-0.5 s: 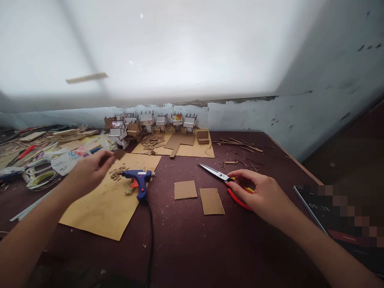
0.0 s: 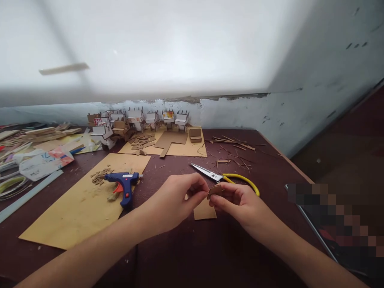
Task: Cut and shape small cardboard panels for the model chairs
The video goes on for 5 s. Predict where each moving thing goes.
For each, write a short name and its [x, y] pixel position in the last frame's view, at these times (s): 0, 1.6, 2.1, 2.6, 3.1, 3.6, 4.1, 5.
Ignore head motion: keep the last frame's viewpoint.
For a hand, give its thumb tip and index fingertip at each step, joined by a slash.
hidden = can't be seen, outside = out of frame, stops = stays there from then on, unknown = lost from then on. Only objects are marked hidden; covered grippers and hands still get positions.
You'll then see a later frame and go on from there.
small brown cardboard piece: [215, 190] [83, 158] [88, 169] [128, 174] [197, 183] [193, 190] [194, 190] [197, 201]
left hand: [206, 193]/[207, 198] [83, 163]/[77, 168] [86, 173]/[82, 176] [140, 173]/[137, 181] [199, 192]/[194, 197] [193, 197]/[183, 198] [193, 198]/[184, 198] [200, 205]/[201, 193]

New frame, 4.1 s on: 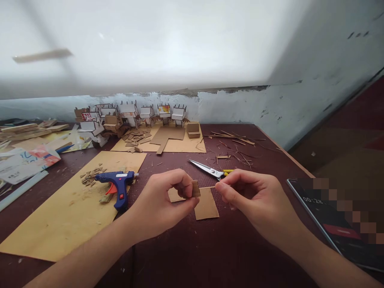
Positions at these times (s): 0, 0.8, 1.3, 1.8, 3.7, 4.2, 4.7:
small brown cardboard piece: [195, 189] [199, 200] [130, 186] [67, 172] stops
left hand: [195, 198]/[185, 199] [203, 207]/[203, 193] [94, 151]/[88, 149] unknown
right hand: [215, 183]/[220, 196] [203, 193]/[205, 203] [202, 200]/[204, 214] [202, 199]/[204, 212] [207, 193]/[207, 204] [222, 181]/[226, 176] [227, 193]/[226, 177]

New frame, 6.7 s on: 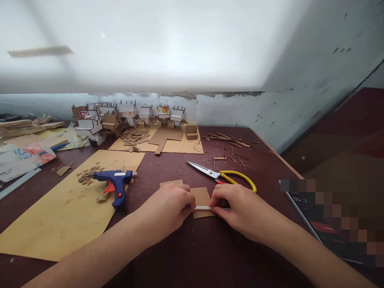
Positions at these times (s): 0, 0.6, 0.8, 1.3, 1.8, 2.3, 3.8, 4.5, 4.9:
red and yellow handled scissors: [219, 176] [219, 176] [219, 176] [228, 151] [202, 170] [198, 172] [204, 145] [194, 152] [192, 156]
narrow white strip: [204, 208] [210, 205] [210, 205] [210, 204] [203, 204] [197, 204] [196, 190] hidden hidden
right hand: [216, 206]/[214, 211] [231, 186]/[227, 178] [233, 186]/[229, 180] [237, 165]/[237, 160] [206, 199]/[204, 202] [202, 195]/[199, 190] [204, 169]/[198, 159] [199, 177]/[192, 168] [199, 182]/[193, 172]

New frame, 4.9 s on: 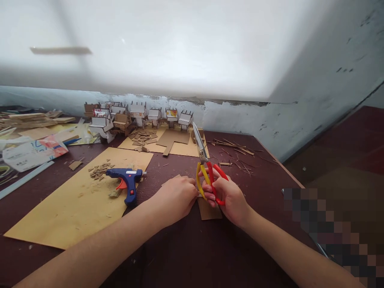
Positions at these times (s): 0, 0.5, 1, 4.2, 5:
red and yellow handled scissors: [205, 160] [210, 169] [230, 166] [209, 189] [209, 186]
narrow white strip: hidden hidden [211, 206] [235, 211] [237, 210]
left hand: [195, 195]/[199, 202] [200, 202]/[198, 208] [198, 206]/[192, 216] [194, 214]/[195, 219] [195, 211]/[195, 218]
right hand: [211, 186]/[203, 175] [219, 195]/[209, 186] [234, 195]/[220, 184] [214, 225]/[212, 197] [210, 219]/[206, 196]

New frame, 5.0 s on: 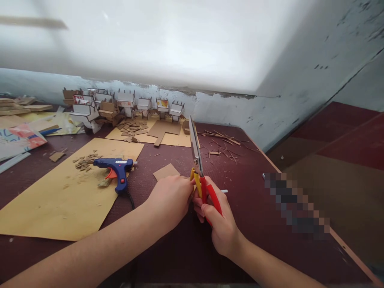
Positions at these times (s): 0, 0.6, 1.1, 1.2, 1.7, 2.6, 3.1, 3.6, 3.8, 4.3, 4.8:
red and yellow handled scissors: [199, 171] [200, 164] [197, 158] [196, 156] [193, 148] [228, 133] [229, 134] [225, 144] [226, 160] [306, 163] [287, 155]
narrow white strip: [224, 191] [222, 186] hidden hidden hidden [210, 203] [215, 196] [209, 190] [208, 193] [217, 192] [217, 192]
rectangular cardboard panel: [195, 190] [195, 190] [195, 190] [195, 190] [195, 190] [195, 190] [207, 182] [203, 180] stops
left hand: [185, 195]/[186, 201] [186, 192]/[185, 199] [185, 189]/[186, 196] [185, 188]/[186, 194] [184, 183]/[185, 188] [190, 194]/[193, 197] [201, 192]/[199, 192] [202, 192]/[201, 196] stops
right hand: [200, 200]/[196, 180] [197, 194]/[193, 182] [193, 183]/[191, 174] [193, 181]/[191, 172] [190, 173]/[189, 165] [224, 157]/[221, 145] [226, 157]/[221, 150] [226, 168]/[225, 172] [226, 186]/[220, 180] [295, 179]/[301, 177] [281, 173]/[281, 169]

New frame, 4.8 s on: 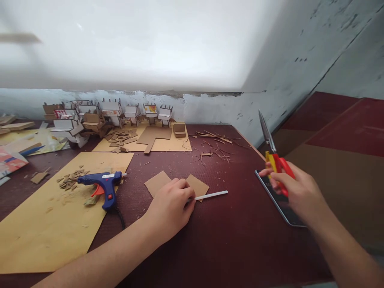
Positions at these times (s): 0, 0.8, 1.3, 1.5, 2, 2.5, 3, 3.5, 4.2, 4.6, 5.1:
red and yellow handled scissors: [272, 152] [210, 171] [204, 166] [204, 165] [204, 161] [203, 159] [203, 157] [202, 158] [204, 164] [201, 164] [201, 160]
narrow white strip: [209, 195] [198, 200] [198, 197] [198, 197] hidden hidden hidden hidden hidden hidden hidden
left hand: [193, 197]/[194, 203] [192, 200]/[194, 208] [189, 199]/[190, 206] [189, 199]/[192, 204] [188, 202]/[191, 202] [186, 200]/[189, 200] [186, 199]/[191, 196] [187, 199]/[190, 194] [187, 199]/[188, 194] [185, 197]/[188, 194] [183, 196]/[188, 193]
right hand: [269, 170]/[268, 166] [208, 196]/[203, 191] [202, 191]/[202, 188] [203, 189]/[202, 184] [203, 188]/[201, 181] [202, 186]/[201, 177] [202, 187]/[200, 176] [202, 186]/[201, 176] [206, 191]/[202, 182] [204, 191]/[201, 183] [207, 185]/[202, 176]

